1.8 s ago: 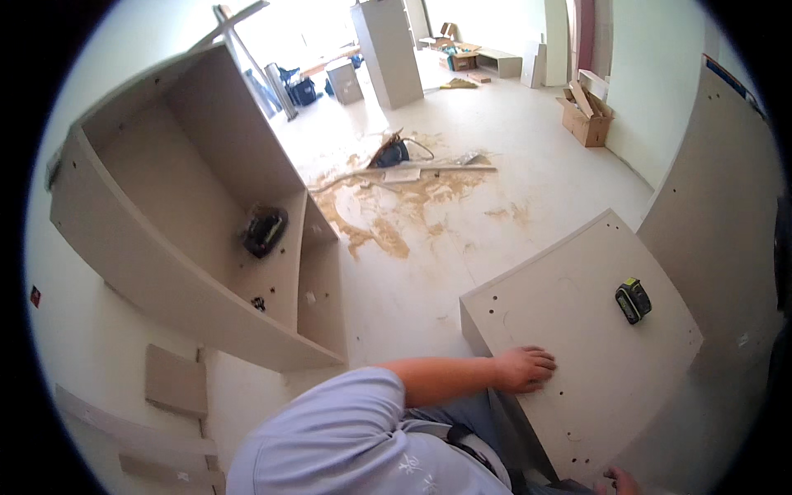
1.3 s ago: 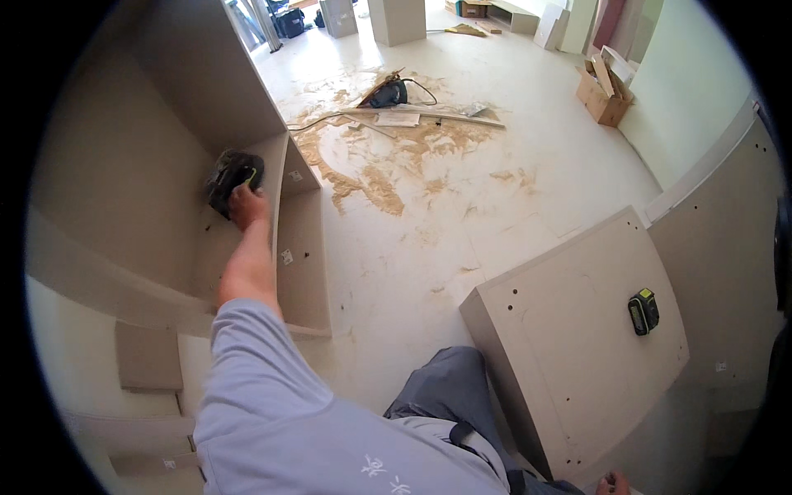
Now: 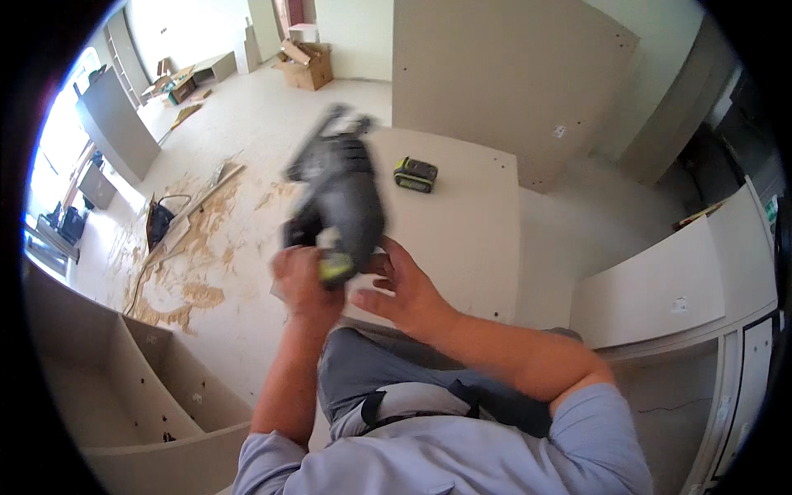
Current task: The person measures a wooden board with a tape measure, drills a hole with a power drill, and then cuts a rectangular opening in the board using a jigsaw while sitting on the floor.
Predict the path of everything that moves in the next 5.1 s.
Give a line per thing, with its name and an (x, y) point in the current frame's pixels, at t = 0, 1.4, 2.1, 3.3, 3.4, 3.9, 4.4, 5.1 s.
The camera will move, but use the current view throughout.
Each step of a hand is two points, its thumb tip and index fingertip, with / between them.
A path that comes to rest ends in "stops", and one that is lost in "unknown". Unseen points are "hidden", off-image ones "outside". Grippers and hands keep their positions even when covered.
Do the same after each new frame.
black and green cordless jigsaw: (337, 198) (600, 225) (611, 269) (520, 318) (516, 317) (523, 306) (484, 283) (449, 281)
black and green battery pack: (416, 174) (475, 270) (480, 265) (537, 333) (532, 330) (510, 311) (487, 291) (462, 277)
left hand: (330, 276)/(322, 254) (482, 296)/(462, 247) (483, 284)/(481, 276) (286, 248)/(283, 263) (287, 249)/(284, 263) (288, 249)/(286, 266) stops
right hand: (369, 285)/(379, 247) (606, 256)/(602, 238) (571, 277)/(573, 256) (550, 333)/(548, 317) (547, 328)/(545, 313) (543, 309)/(536, 292) (504, 286)/(499, 272) (462, 291)/(442, 255)

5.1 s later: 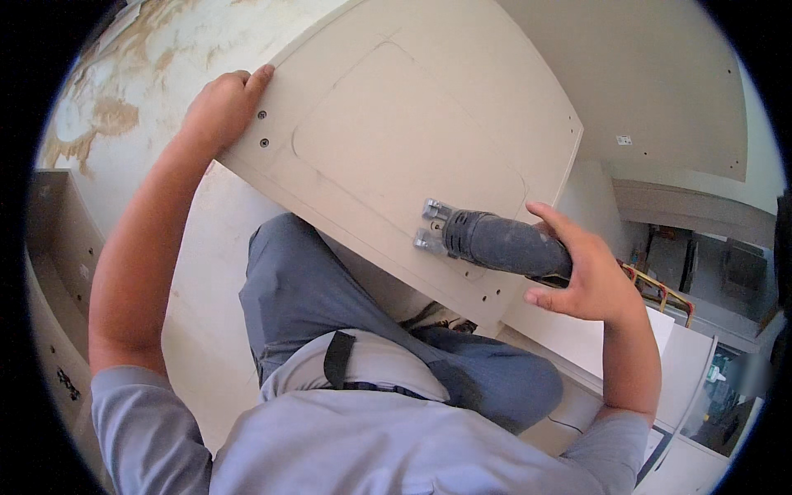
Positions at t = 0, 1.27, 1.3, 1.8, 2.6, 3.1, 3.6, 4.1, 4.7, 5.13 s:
black and green battery pack: (548, 281) (546, 290) (546, 292) (549, 300) (552, 310) (551, 314) (548, 320) (545, 332) stops
left hand: (268, 68)/(251, 93) (282, 63)/(262, 85) (283, 62)/(262, 84) (291, 62)/(271, 81) (303, 61)/(282, 79) (312, 63)/(289, 83) (320, 69)/(295, 86) (258, 71)/(277, 82) (199, 242)/(178, 225) (205, 246)/(183, 227)
right hand: (529, 289)/(528, 223) (516, 283)/(520, 218) (516, 284)/(519, 218) (516, 287)/(520, 220) (518, 285)/(524, 219) (520, 284)/(524, 221) (521, 277)/(524, 226) stops

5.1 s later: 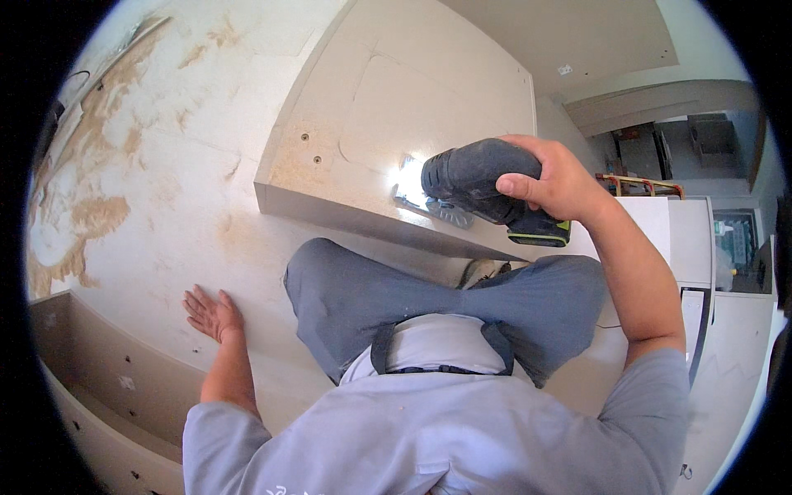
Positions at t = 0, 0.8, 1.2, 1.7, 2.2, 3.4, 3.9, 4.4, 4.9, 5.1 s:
black and green cordless jigsaw: (476, 178) (479, 177) (481, 175) (484, 174) (488, 175) (499, 189) (497, 216) (505, 226) (498, 219) (496, 214)
black and green battery pack: (538, 230) (545, 232) (548, 233) (550, 237) (555, 236) (555, 270) (537, 309) (523, 330) (520, 326) (522, 322)
left hand: (219, 295)/(192, 287) (230, 293)/(202, 286) (235, 293)/(206, 286) (241, 295)/(211, 289) (248, 295)/(217, 289) (263, 298)/(230, 293) stops
right hand: (496, 186)/(493, 154) (495, 181)/(493, 149) (497, 179)/(495, 143) (496, 175)/(497, 151) (503, 173)/(501, 145) (514, 172)/(510, 164) (526, 182)/(519, 186) (551, 184)/(535, 170) (560, 241)/(548, 234) (568, 244)/(563, 235)

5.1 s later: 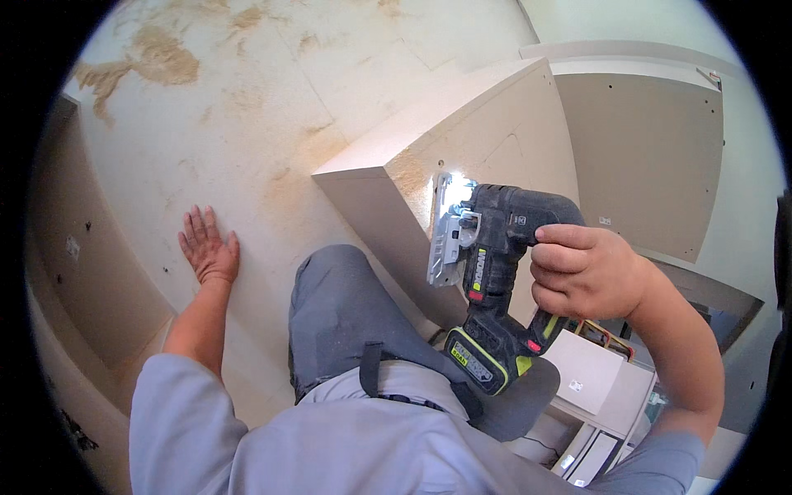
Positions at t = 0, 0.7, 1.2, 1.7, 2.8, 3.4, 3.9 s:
black and green cordless jigsaw: (502, 245) (509, 242) (512, 235) (513, 243) (521, 250) stops
black and green battery pack: (483, 358) (472, 362) (461, 360) (455, 367) (458, 371) stops
left hand: (229, 236)/(206, 206) (228, 241)/(206, 210) (227, 255)/(204, 224) (227, 271)/(203, 240) (228, 286)/(203, 257) unknown
right hand: (553, 295)/(552, 284) (559, 293)/(565, 282) (565, 291)/(565, 277) (570, 298)/(565, 284) (571, 298)/(570, 286) stops

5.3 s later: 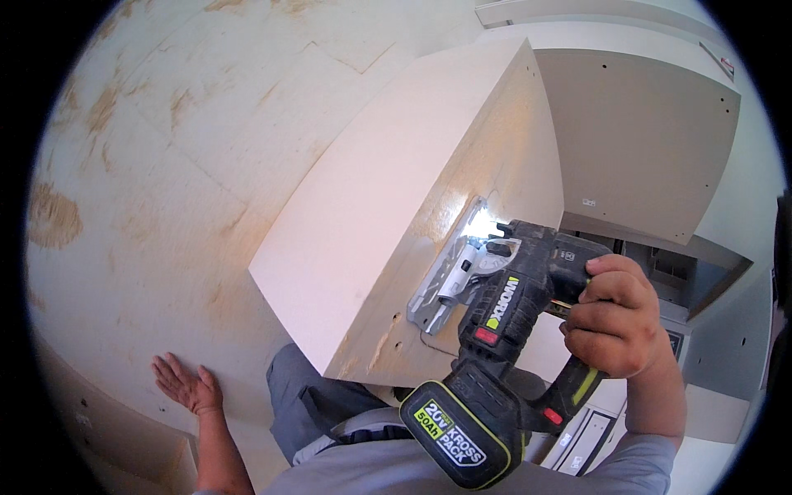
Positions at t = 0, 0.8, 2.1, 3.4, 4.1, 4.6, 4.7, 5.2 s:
black and green cordless jigsaw: (520, 287) (520, 291) (522, 289) (513, 305) (517, 259) (487, 188) (490, 180) (510, 187)
black and green battery pack: (462, 432) (463, 433) (465, 431) (474, 433) (470, 388) (426, 200) (437, 163) (487, 148)
left hand: (195, 367)/(164, 354) (196, 381)/(166, 371) (199, 396)/(169, 388) (210, 352)/(188, 324) (242, 344)/(210, 324) (244, 345)/(213, 324) (244, 341)/(215, 321) (281, 315)/(236, 306)
right hand: (574, 343)/(577, 340) (578, 338)/(580, 337) (578, 343)/(583, 336) (570, 275)/(555, 243) (562, 250)/(551, 204) (527, 177)/(512, 130) (525, 168)/(514, 124) (545, 161)/(537, 135)

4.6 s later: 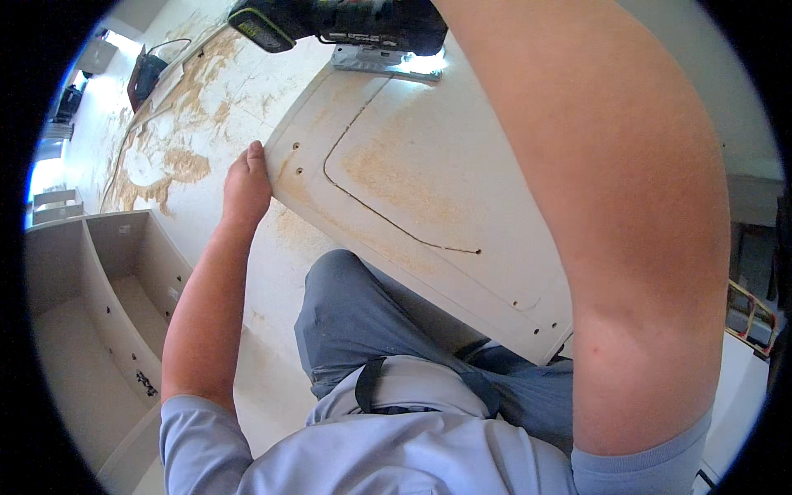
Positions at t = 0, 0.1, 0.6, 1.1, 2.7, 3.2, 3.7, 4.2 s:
black and green cordless jigsaw: (377, 25) (384, 21) (404, 19) (407, 18) (447, 33) (458, 38) (468, 43) (477, 47)
black and green battery pack: (265, 24) (274, 16) (310, 2) (308, 1) outside outside outside outside
left hand: (256, 141)/(261, 153) (258, 140)/(262, 151) (277, 124)/(273, 140) (287, 110)/(284, 127) (287, 106)/(283, 122) stops
right hand: outside outside outside outside outside (451, 5)/(459, 0) (458, 10)/(468, 6) (472, 14)/(480, 6)

